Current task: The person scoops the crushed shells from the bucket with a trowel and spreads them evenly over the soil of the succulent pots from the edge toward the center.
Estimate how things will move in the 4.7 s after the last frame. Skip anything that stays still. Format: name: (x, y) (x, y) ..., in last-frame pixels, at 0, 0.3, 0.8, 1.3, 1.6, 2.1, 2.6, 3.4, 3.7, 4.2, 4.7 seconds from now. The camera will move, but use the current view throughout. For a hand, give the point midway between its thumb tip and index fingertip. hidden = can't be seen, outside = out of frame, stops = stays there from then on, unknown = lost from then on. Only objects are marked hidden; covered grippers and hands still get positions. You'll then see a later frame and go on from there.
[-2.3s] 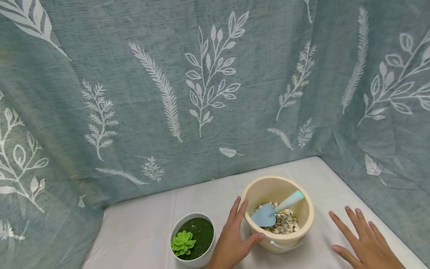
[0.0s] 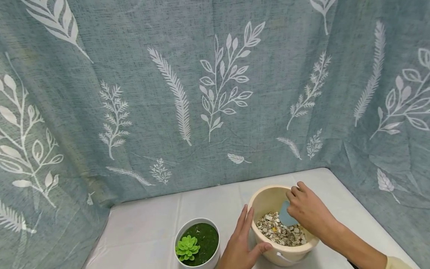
light blue plastic trowel: (288, 212) (291, 221) (287, 226) (285, 226) (284, 226) (282, 221) (282, 220) (287, 214) (291, 213) (294, 209) (276, 209)
right hand: (287, 204) (285, 208) (285, 214) (286, 218) (286, 219) (283, 216) (287, 216) (292, 209) (295, 208) (299, 203) (281, 205)

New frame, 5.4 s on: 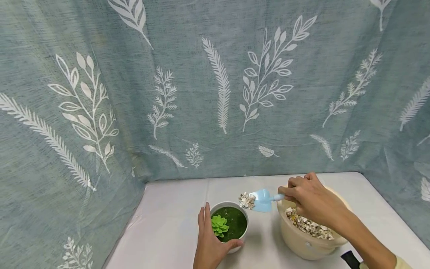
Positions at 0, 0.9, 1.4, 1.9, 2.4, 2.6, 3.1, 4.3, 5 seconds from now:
light blue plastic trowel: (267, 200) (249, 204) (244, 202) (241, 203) (243, 204) (246, 203) (274, 200) (335, 205) (329, 200)
left hand: (215, 216) (215, 219) (215, 220) (214, 219) (215, 219) (215, 219) (215, 221) (287, 214) (288, 215)
right hand: (273, 197) (255, 197) (250, 194) (247, 195) (249, 198) (254, 197) (281, 197) (345, 203) (330, 191)

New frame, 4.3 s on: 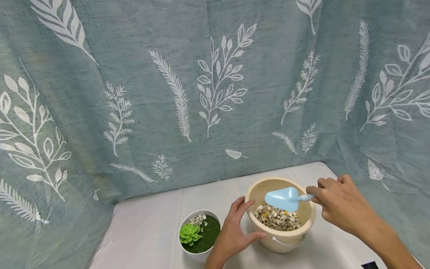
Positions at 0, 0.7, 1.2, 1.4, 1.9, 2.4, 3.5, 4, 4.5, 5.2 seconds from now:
light blue plastic trowel: (291, 199) (287, 194) (287, 209) (285, 212) (278, 213) (278, 208) (288, 197) (289, 190) (262, 192) (228, 204)
left hand: (250, 214) (252, 214) (252, 214) (253, 214) (253, 214) (253, 214) (254, 215) (249, 213) (219, 214) (186, 230)
right hand: (299, 195) (288, 186) (280, 195) (278, 197) (277, 204) (278, 199) (292, 191) (294, 186) (266, 186) (234, 196)

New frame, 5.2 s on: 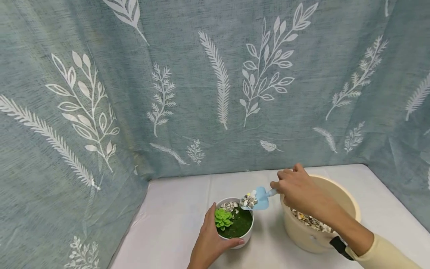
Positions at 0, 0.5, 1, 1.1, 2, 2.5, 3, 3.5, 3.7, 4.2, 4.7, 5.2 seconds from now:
light blue plastic trowel: (264, 197) (253, 198) (251, 201) (252, 201) (283, 198) (331, 201) (352, 199) (327, 195) (320, 195) (324, 207) (321, 210) (318, 214)
left hand: (220, 216) (218, 214) (217, 213) (217, 214) (218, 214) (266, 202) (290, 207) (294, 210) (290, 210) stops
right hand: (272, 190) (258, 190) (258, 193) (259, 194) (294, 197) (341, 198) (363, 196) (333, 186) (320, 188) (315, 193) (318, 196) (314, 207)

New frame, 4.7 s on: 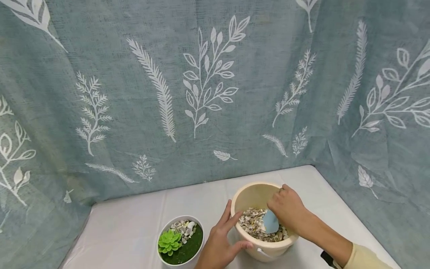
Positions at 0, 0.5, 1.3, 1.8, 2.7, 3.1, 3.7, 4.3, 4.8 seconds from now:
light blue plastic trowel: (271, 219) (269, 223) (267, 217) (265, 214) (278, 203) (253, 206) (208, 225) (203, 232) (204, 230)
left hand: (240, 223) (239, 224) (240, 223) (238, 222) (235, 223) (203, 225) (162, 240) (162, 241) unknown
right hand: (268, 204) (265, 216) (270, 215) (268, 209) (284, 200) (258, 203) (212, 218) (207, 225) (208, 223)

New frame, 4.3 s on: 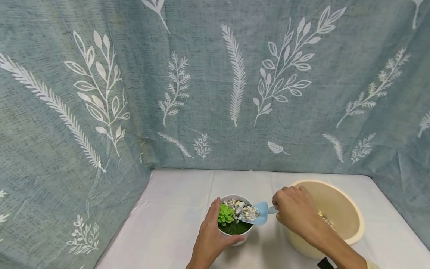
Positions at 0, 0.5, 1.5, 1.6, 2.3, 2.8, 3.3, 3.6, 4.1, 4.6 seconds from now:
light blue plastic trowel: (264, 212) (266, 211) (269, 213) (269, 213) (295, 203) (334, 206) (349, 208) (332, 197) (320, 207) (315, 215)
right hand: (268, 207) (270, 205) (276, 206) (276, 206) (304, 202) (346, 204) (360, 204) (335, 190) (320, 195) (315, 205)

